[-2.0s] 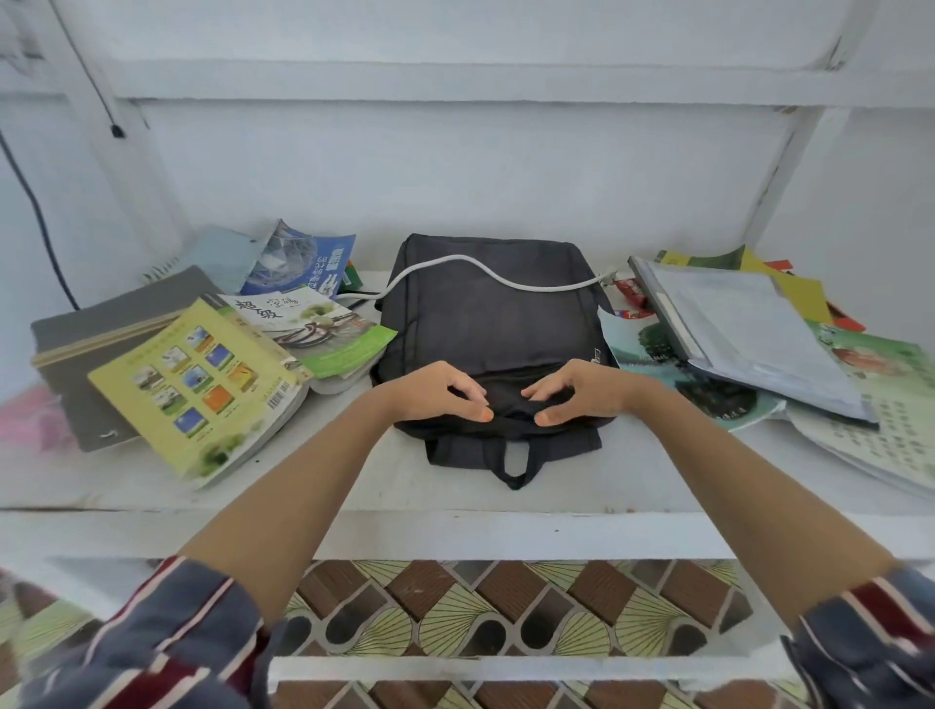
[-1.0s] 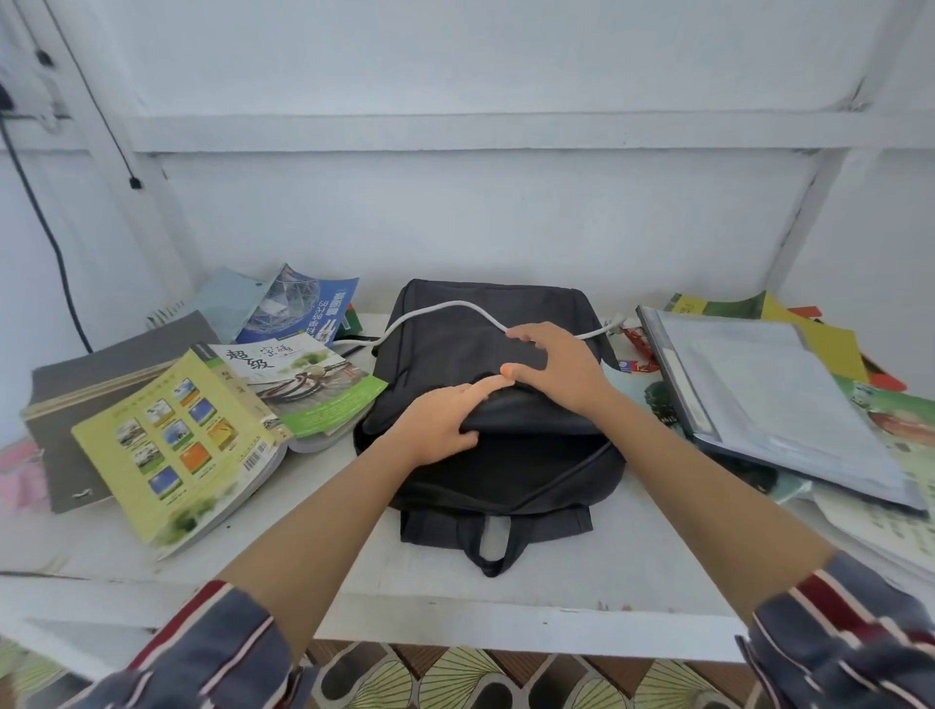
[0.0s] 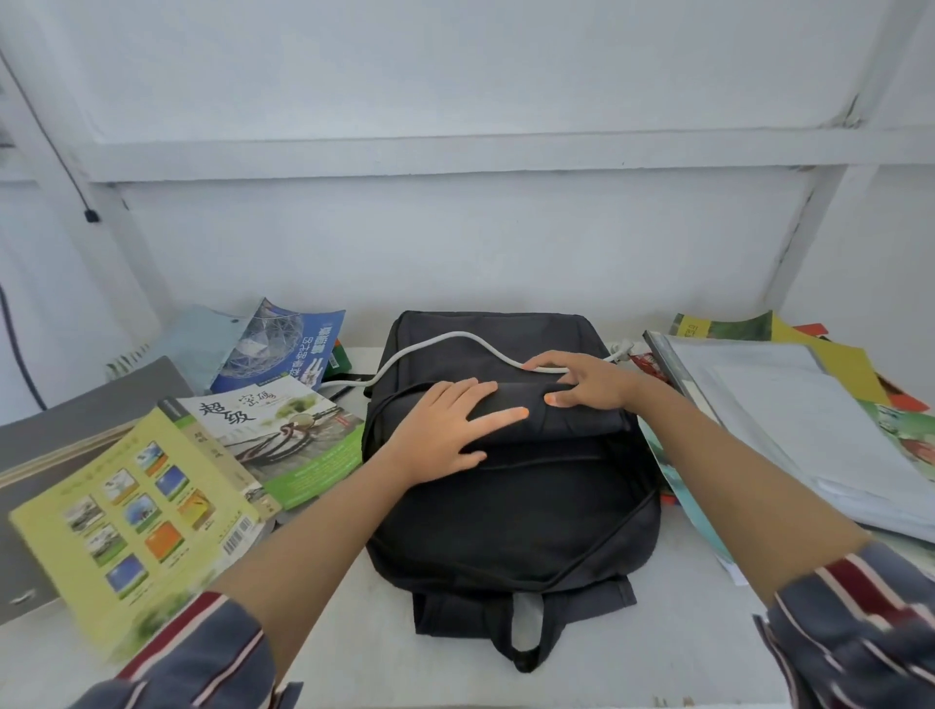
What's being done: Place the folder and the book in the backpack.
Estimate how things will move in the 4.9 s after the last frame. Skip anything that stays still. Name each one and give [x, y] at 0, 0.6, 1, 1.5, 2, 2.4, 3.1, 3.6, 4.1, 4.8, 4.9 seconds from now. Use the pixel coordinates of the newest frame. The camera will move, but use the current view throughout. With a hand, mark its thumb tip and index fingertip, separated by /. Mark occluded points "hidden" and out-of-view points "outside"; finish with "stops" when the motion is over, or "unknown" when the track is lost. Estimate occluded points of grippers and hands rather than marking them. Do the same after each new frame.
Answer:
left hand: [479, 454]/[517, 404] [482, 420]/[523, 371] [483, 420]/[516, 407] [489, 472]/[514, 407] [480, 455]/[512, 411] [492, 447]/[512, 411] stops
right hand: [546, 399]/[520, 371] [550, 421]/[529, 388] [548, 415]/[527, 383] [547, 412]/[527, 380] [709, 345]/[706, 319] [768, 401]/[764, 384] [847, 495]/[847, 482] [816, 495]/[885, 495] [804, 470]/[858, 468] [779, 454]/[845, 452] [775, 455]/[837, 450]

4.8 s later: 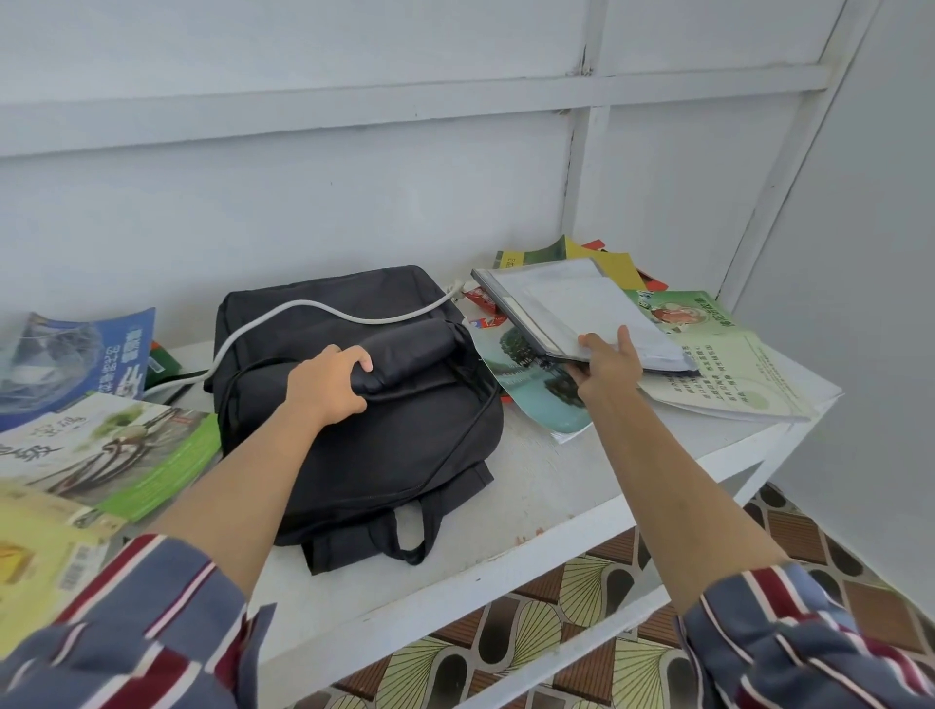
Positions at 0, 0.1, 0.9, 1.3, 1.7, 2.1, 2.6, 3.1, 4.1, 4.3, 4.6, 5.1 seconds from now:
black backpack: [361, 402] [361, 403] [363, 405] [362, 404] [363, 401] [365, 402] [365, 399] [359, 402] [331, 385] [329, 384] [331, 385] [339, 386]
clear plastic folder with papers: [580, 314] [580, 315] [576, 319] [574, 319] [572, 317] [577, 295] [540, 262] [467, 277] [460, 498] [440, 501] [450, 518] [441, 493]
left hand: [360, 400]/[366, 370] [360, 401]/[365, 370] [359, 400]/[366, 369] [357, 400]/[365, 371] [338, 393]/[373, 399] [352, 414]/[378, 394] [325, 403]/[371, 376] [325, 394]/[356, 367] [343, 412]/[362, 378] [352, 413]/[368, 388] [348, 404]/[367, 367] [349, 404]/[366, 366]
right hand: [573, 337]/[615, 324] [571, 338]/[610, 324] [564, 343]/[604, 328] [570, 334]/[595, 330] [566, 331]/[606, 322] [571, 308]/[614, 288] [562, 276]/[610, 238] [587, 301]/[632, 240] [595, 542]/[639, 492] [570, 546]/[589, 479] [580, 548]/[588, 485] [550, 516]/[581, 462]

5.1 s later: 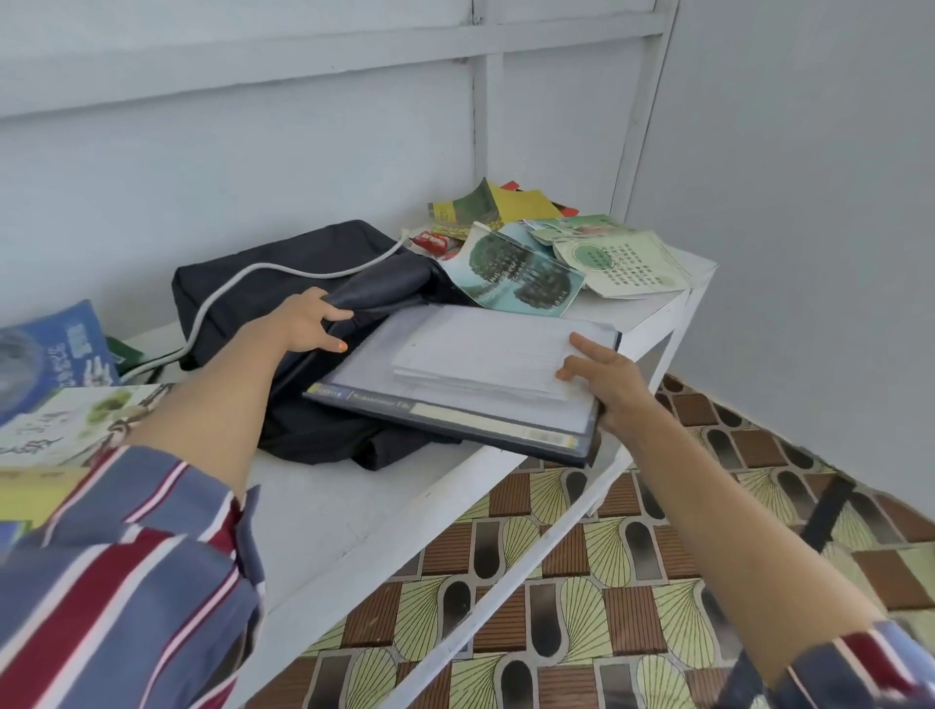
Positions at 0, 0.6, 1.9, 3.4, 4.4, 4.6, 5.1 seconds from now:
black backpack: [329, 333] [337, 336] [332, 332] [342, 328] stops
clear plastic folder with papers: [472, 371] [415, 368] [382, 354] [371, 362] [366, 358] [366, 356] [353, 344]
left hand: [344, 346]/[347, 312] [348, 345]/[348, 308] [346, 337]/[344, 300] [317, 329]/[340, 296] [311, 338]/[347, 306] [303, 335]/[344, 304] [304, 331]/[339, 295]
right hand: [552, 376]/[562, 337] [456, 370]/[483, 331] [401, 361]/[429, 327] [391, 387]/[361, 363] [381, 389]/[351, 363] [382, 392]/[352, 365] [365, 380]/[335, 353]

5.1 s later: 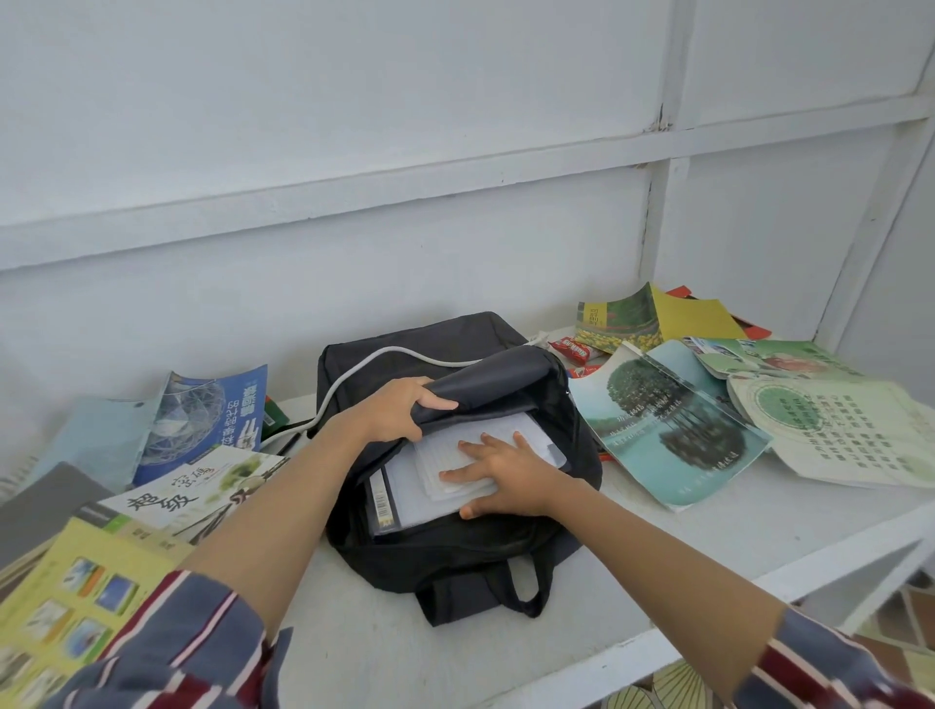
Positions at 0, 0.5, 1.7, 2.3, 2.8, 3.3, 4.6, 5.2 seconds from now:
pale green book with Chinese text: [821, 414] [821, 414] [821, 414] [821, 414] [821, 414] [821, 414] [849, 410] outside
left hand: [414, 437]/[457, 405] [416, 436]/[456, 403] [424, 446]/[459, 421] [362, 402]/[369, 378] [337, 419]/[347, 397] [402, 382]/[406, 359] [743, 382]/[713, 349] [772, 294]/[766, 274]
right hand: [459, 509]/[438, 468] [472, 492]/[443, 460] [487, 480]/[462, 447] [521, 366]/[517, 358] [528, 380]/[521, 369] [546, 364]/[530, 346] [887, 388]/[864, 366] outside

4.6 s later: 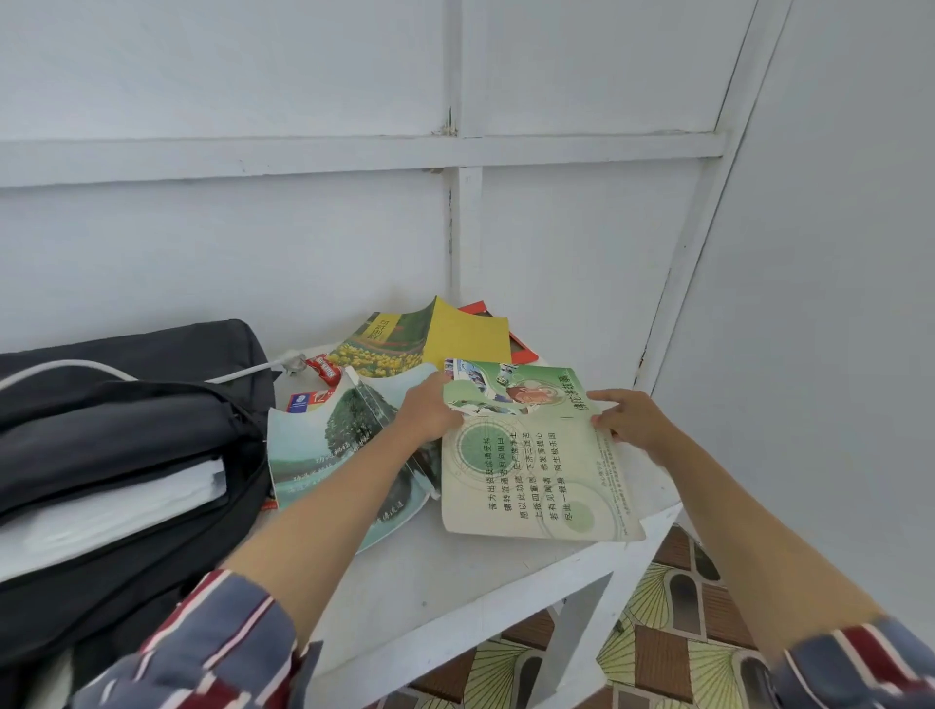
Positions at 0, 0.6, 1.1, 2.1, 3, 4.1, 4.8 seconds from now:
black backpack: [117, 475] [117, 475] [117, 475] [93, 486] [112, 491] [107, 490] [101, 494]
pale green book with Chinese text: [529, 453] [534, 368] [368, 405] [178, 565] [118, 479] [132, 452] [190, 460]
left hand: [462, 416]/[450, 377] [444, 330]/[441, 307] [314, 379]/[322, 366] [62, 503]/[122, 474] [86, 460]/[108, 405] [69, 453]/[94, 403] [98, 434]/[86, 452]
right hand: [594, 425]/[587, 400] [616, 308]/[618, 303] [492, 314]/[489, 318] [280, 539]/[256, 516] [108, 509]/[184, 457] [162, 478]/[153, 451] [216, 460]/[204, 440]

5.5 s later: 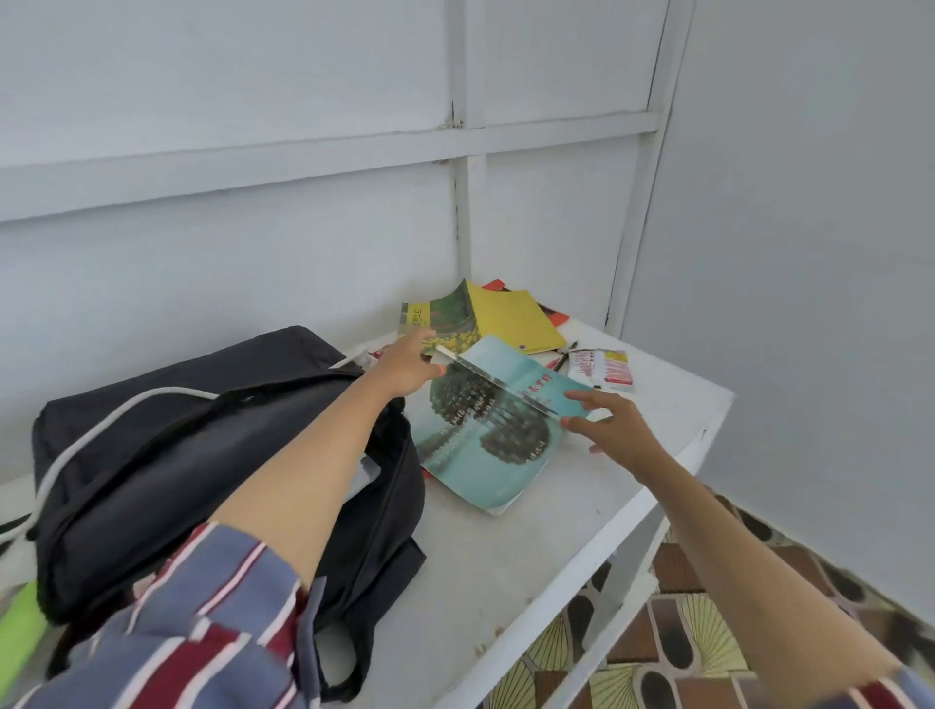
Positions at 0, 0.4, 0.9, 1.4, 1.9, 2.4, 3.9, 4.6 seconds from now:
teal book with tree cover: [494, 417] [493, 421] [486, 419] [497, 393] [514, 343] [465, 388] [351, 474] [312, 465]
left hand: [444, 367]/[434, 330] [435, 387]/[451, 348] [432, 367]/[448, 336] [431, 339]/[442, 307] [438, 293]/[425, 256] [388, 343]/[403, 316] [224, 465]/[257, 421] [219, 452]/[255, 416]
right hand: [561, 419]/[562, 392] [558, 432]/[557, 408] [570, 409]/[566, 382] [588, 364]/[579, 342] [628, 303]/[614, 288] [550, 368]/[541, 352] [406, 477]/[413, 430] [333, 475]/[368, 431]

